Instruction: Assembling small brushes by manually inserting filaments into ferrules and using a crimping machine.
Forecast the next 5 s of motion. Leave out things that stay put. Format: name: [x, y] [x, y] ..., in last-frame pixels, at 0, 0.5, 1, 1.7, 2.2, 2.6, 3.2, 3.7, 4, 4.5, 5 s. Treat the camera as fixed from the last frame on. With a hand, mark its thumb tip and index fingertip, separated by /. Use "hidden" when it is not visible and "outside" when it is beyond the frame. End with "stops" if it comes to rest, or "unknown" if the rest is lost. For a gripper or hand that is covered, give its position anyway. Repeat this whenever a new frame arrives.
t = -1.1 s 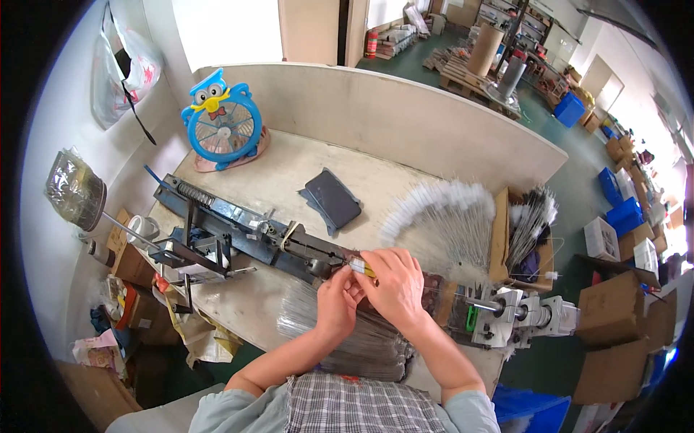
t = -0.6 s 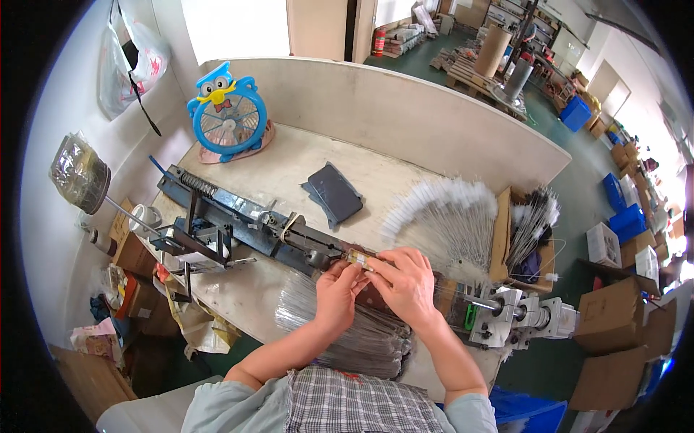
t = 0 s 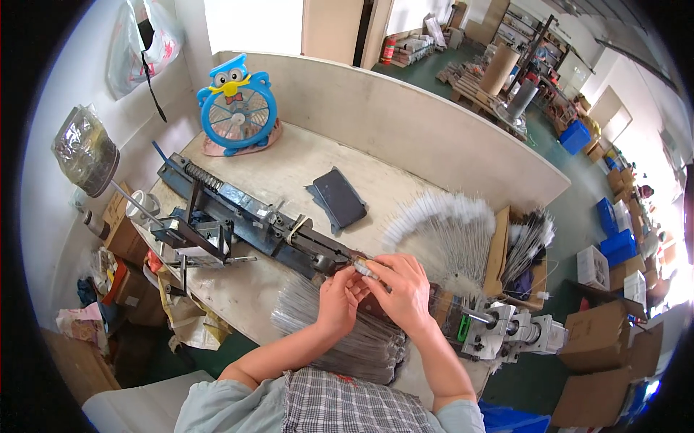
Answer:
small white-bristled wire brush: [362, 268] [365, 269] [367, 268] [367, 270] [390, 270] [390, 270] [390, 270] [390, 270] [384, 276] [395, 261] hidden
yellow brass filament clip: [361, 261] [363, 260] [365, 260] [364, 261] [361, 281] stops
white machine lever handle: hidden hidden hidden hidden [364, 288] [364, 288] [364, 288] [327, 278] [312, 271] stops
thin metal wire stem: hidden hidden hidden hidden hidden hidden hidden [368, 327] [393, 295] [423, 251] hidden
left hand: [348, 269]/[358, 267] [351, 270]/[360, 269] [362, 273]/[362, 267] [336, 263]/[357, 264] [339, 276]/[355, 276] [185, 272]/[194, 272] [249, 282]/[259, 278] [320, 256]/[337, 273] [323, 286]/[344, 308] [429, 290]/[431, 286] [343, 300]/[347, 291]
right hand: [370, 279]/[373, 266] [367, 278]/[371, 262] [376, 282]/[378, 269] [386, 286]/[390, 277] [394, 305]/[396, 296] [394, 336]/[392, 332] [404, 334]/[399, 329] [410, 336]/[406, 329] [497, 307]/[493, 296] [462, 293]/[463, 287] [370, 275]/[374, 273]

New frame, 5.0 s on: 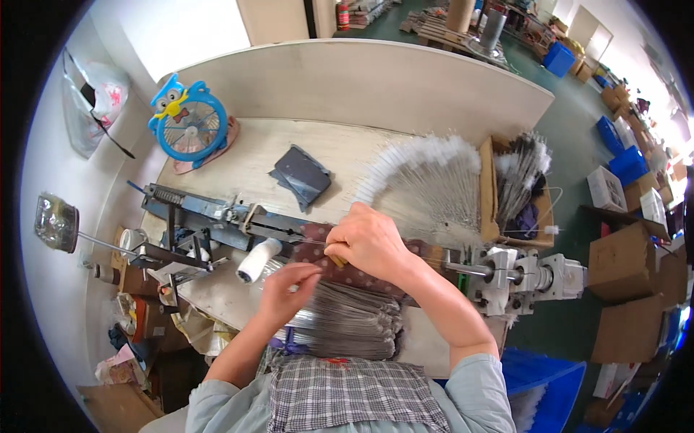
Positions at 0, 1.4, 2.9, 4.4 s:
yellow brass filament clip: [337, 260] [336, 270] [336, 230] [319, 232]
left hand: [317, 280]/[318, 270] [253, 258]/[254, 258] [319, 247]/[326, 250] [321, 246]/[323, 240]
right hand: [331, 249]/[335, 246] [337, 277]/[342, 270] [345, 236]/[349, 229] [337, 255]/[331, 239]

